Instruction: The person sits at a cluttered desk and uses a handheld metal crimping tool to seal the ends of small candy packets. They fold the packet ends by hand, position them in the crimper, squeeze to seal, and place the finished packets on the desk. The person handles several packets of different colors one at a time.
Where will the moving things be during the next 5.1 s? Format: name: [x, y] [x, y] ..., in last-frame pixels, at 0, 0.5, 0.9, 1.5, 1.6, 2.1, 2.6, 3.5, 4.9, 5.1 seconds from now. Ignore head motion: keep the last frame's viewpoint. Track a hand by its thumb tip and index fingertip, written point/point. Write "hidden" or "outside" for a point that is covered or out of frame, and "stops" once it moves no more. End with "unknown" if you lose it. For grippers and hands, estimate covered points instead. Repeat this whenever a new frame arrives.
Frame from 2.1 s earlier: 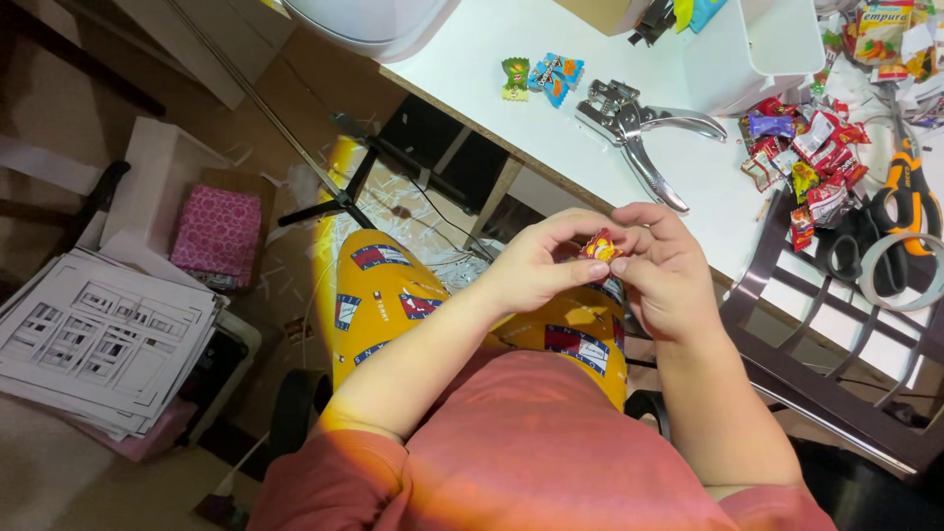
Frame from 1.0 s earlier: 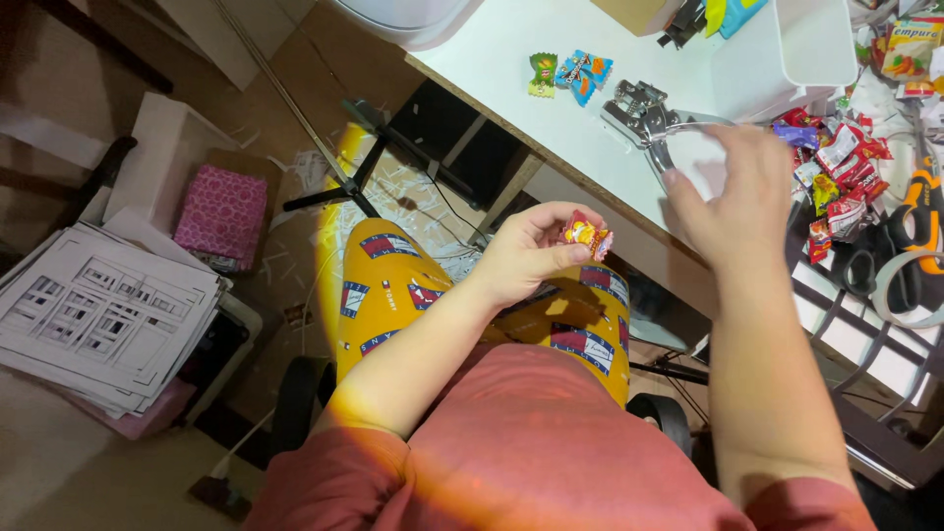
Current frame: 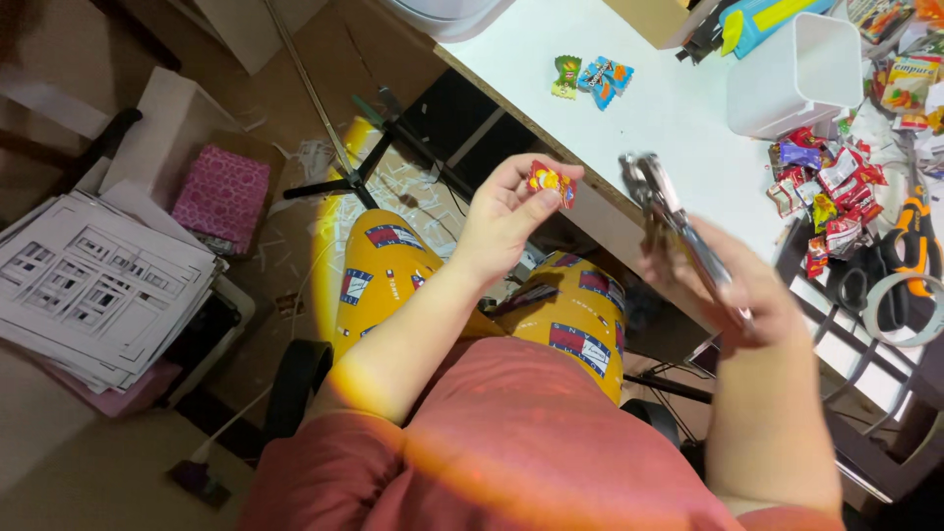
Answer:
silver metal crimping pliers: [674, 229] [616, 305] [595, 308] [604, 306] [606, 307] [622, 307] [627, 305] [622, 296] [635, 282] [636, 283]
red and orange candy packet: [550, 183] [555, 198] [560, 213] [546, 206] [548, 207] [571, 219] [572, 222] [566, 224] [578, 247] [578, 249]
left hand: [557, 193]/[561, 172] [558, 206]/[570, 180] [567, 237]/[578, 200] [548, 216]/[564, 185] [551, 219]/[566, 188] [575, 242]/[586, 213] [582, 242]/[598, 219] [575, 246]/[581, 221] [590, 261]/[587, 225] [591, 264]/[588, 228]
right hand: [722, 294]/[651, 232] [707, 370]/[578, 305] [694, 377]/[563, 313] [703, 387]/[576, 306] [708, 390]/[577, 301] [725, 399]/[586, 306] [725, 387]/[595, 306] [722, 393]/[593, 319] [754, 344]/[616, 290] [764, 344]/[627, 294]

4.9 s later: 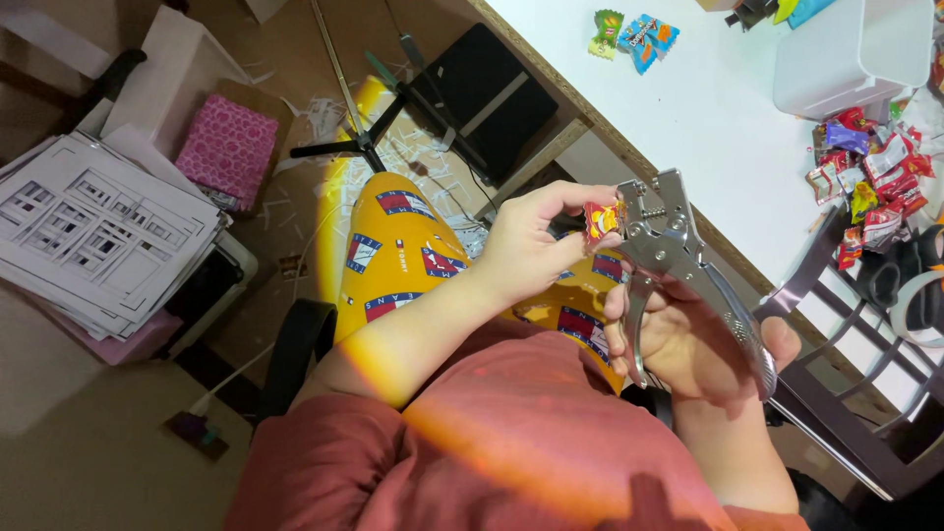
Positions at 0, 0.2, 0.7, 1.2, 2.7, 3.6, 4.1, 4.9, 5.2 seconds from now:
silver metal crimping pliers: [668, 258] [669, 260] [670, 267] [675, 272] [651, 264] [698, 231] [713, 163] [713, 149] [717, 151]
red and orange candy packet: [602, 221] [602, 223] [602, 220] [603, 228] [600, 226] [551, 190] [555, 198] [565, 209] [566, 228]
left hand: [613, 237]/[614, 198] [614, 240]/[615, 201] [616, 233]/[612, 192] [618, 248]/[619, 207] [608, 232]/[606, 207] [566, 202]/[560, 170] [559, 220]/[567, 185] [543, 202]/[567, 194] [551, 214]/[569, 210]
right hand: [789, 332]/[643, 268] [799, 333]/[654, 272] [784, 341]/[634, 275] [804, 341]/[645, 275] [745, 340]/[611, 272] [722, 299]/[673, 233] [711, 233]/[724, 176] [714, 205]/[734, 147] [790, 185]/[802, 147]

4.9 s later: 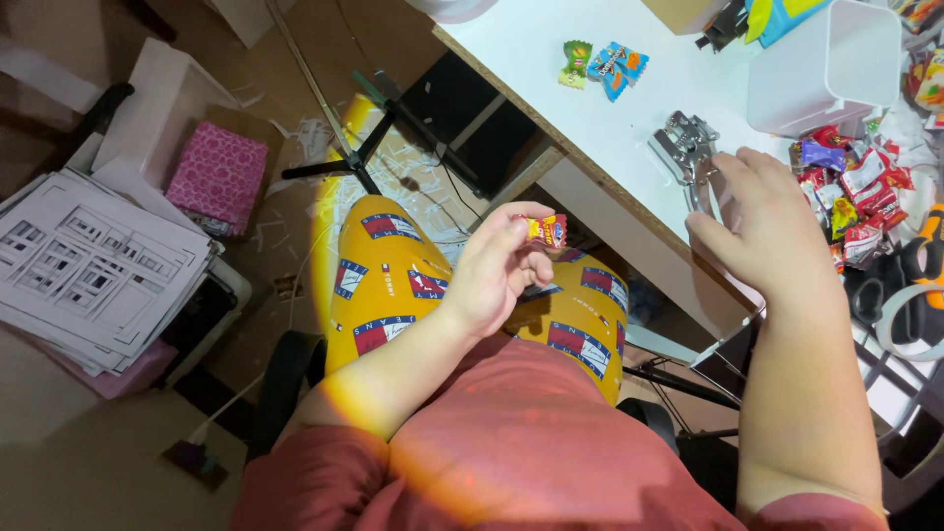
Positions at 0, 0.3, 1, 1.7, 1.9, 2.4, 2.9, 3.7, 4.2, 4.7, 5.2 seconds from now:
red and orange candy packet: [546, 230] [548, 249] [536, 262] [547, 249] [550, 255] [541, 256] [540, 260] [540, 247] [545, 266] [547, 281] [551, 290]
left hand: [523, 225]/[547, 215] [533, 235]/[550, 230] [527, 256]/[544, 246] [536, 249]/[553, 236] [539, 257]/[555, 240] [523, 242]/[547, 244] [527, 266]/[544, 247] [527, 256]/[534, 242] [530, 269]/[540, 250] [533, 280]/[544, 263] [541, 289]/[553, 271]
right hand: [697, 219]/[714, 159] [772, 196]/[782, 157] [772, 135]/[786, 100] [876, 87]/[879, 56] [844, 58]/[826, 34] [830, 69]/[800, 57] [835, 72]/[810, 74] [799, 115]/[791, 111] [555, 266]/[559, 263] [554, 280]/[562, 277] [559, 287]/[567, 281]

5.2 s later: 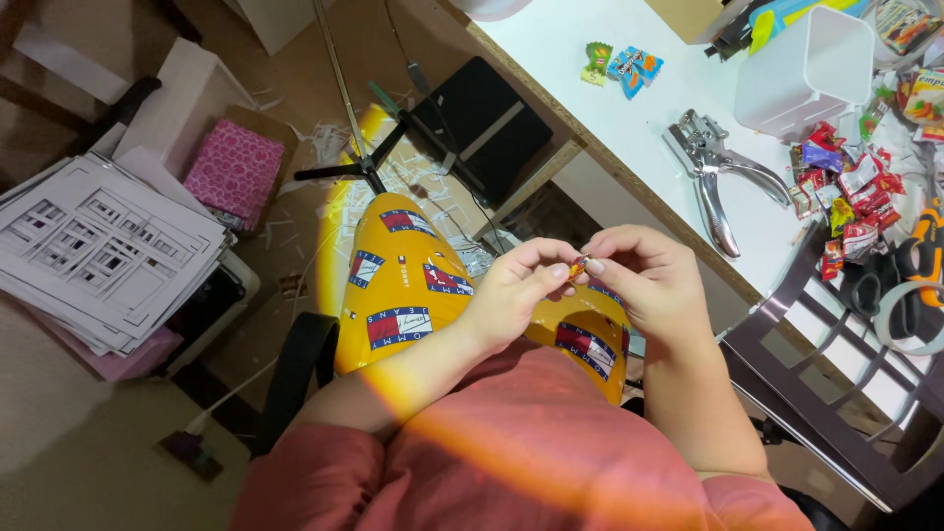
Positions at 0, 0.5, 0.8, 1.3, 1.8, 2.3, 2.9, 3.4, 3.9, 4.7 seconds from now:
silver metal crimping pliers: [708, 159] [708, 159] [708, 159] [708, 159] [708, 159] [708, 159] [708, 159] [709, 164] [708, 224] [596, 289]
red and orange candy packet: [577, 268] [587, 288] [587, 284] [582, 283] [585, 265] [583, 246] [572, 254] [567, 245] [566, 214] [560, 203]
left hand: [568, 266]/[578, 251] [575, 282]/[593, 273] [575, 279]/[596, 270] [574, 275]/[595, 266] [575, 261]/[589, 250] [572, 249]/[597, 242] [568, 253]/[590, 250] [567, 250]/[584, 236] [567, 226]/[581, 204] [562, 218]/[574, 199]
right hand: [585, 265]/[593, 260] [591, 290]/[588, 277] [590, 288]/[583, 274] [591, 280]/[593, 274] [600, 256]/[598, 257] [593, 265]/[598, 264] [627, 247]/[651, 226] [671, 235]/[734, 149] [689, 286]/[682, 199] [656, 367]/[569, 291]

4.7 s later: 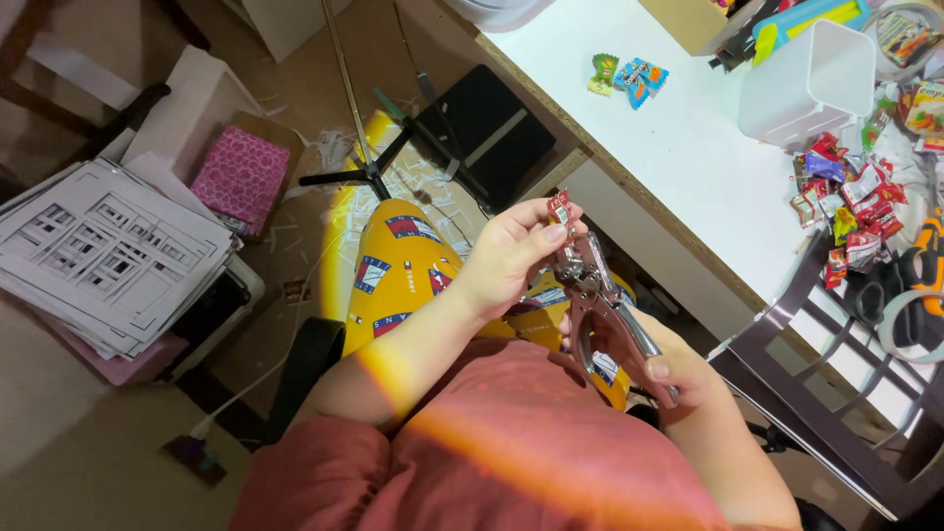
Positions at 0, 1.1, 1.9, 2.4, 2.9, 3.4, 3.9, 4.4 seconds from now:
silver metal crimping pliers: [596, 299] [599, 305] [573, 287] [578, 293] [584, 288] [570, 292] [572, 281] [620, 282]
red and orange candy packet: [561, 214] [564, 219] [554, 213] [577, 236] [590, 226] [568, 235] [568, 211] [569, 191]
left hand: [563, 229]/[574, 211] [553, 234]/[574, 225] [602, 311]/[605, 258] [612, 328]/[609, 249] [608, 323]/[613, 269] [593, 338]/[590, 299] [541, 222]/[573, 207] [553, 196]/[578, 184]
right hand: [655, 377]/[570, 301] [662, 371]/[577, 322] [565, 359]/[586, 276] [556, 345]/[545, 291] [545, 342]/[546, 285] [546, 333]/[550, 306] [559, 343]/[546, 308] [645, 356]/[585, 292]

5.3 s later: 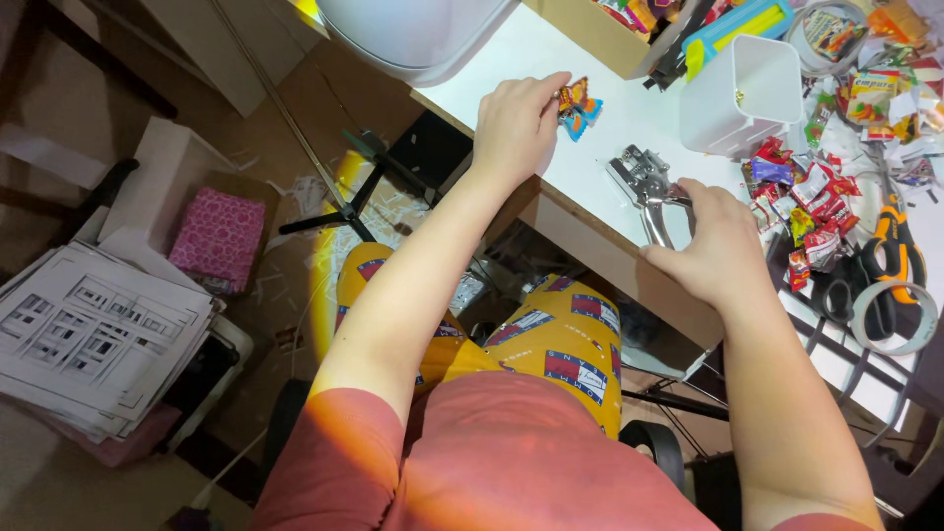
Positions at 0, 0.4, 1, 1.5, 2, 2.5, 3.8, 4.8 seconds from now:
silver metal crimping pliers: [653, 192] [648, 186] [652, 187] [652, 187] [652, 187] [652, 187] [647, 188] [615, 296]
purple candy packet: [771, 171] [771, 171] [771, 171] [771, 171] [788, 167] [598, 241] [565, 248] [532, 238]
left hand: [548, 100]/[567, 77] [555, 101]/[566, 105] [561, 120]/[551, 81] [560, 109]/[545, 68] [528, 110]/[536, 83] [600, 266]/[609, 242] [573, 267]/[577, 242] [551, 245]/[544, 222]
right hand: [647, 252]/[674, 183] [649, 232]/[673, 173] [835, 121]/[841, 98] [782, 177]/[778, 182] [775, 185]/[787, 167] [611, 265]/[613, 217] [650, 255]/[686, 170] [684, 364]/[562, 300]

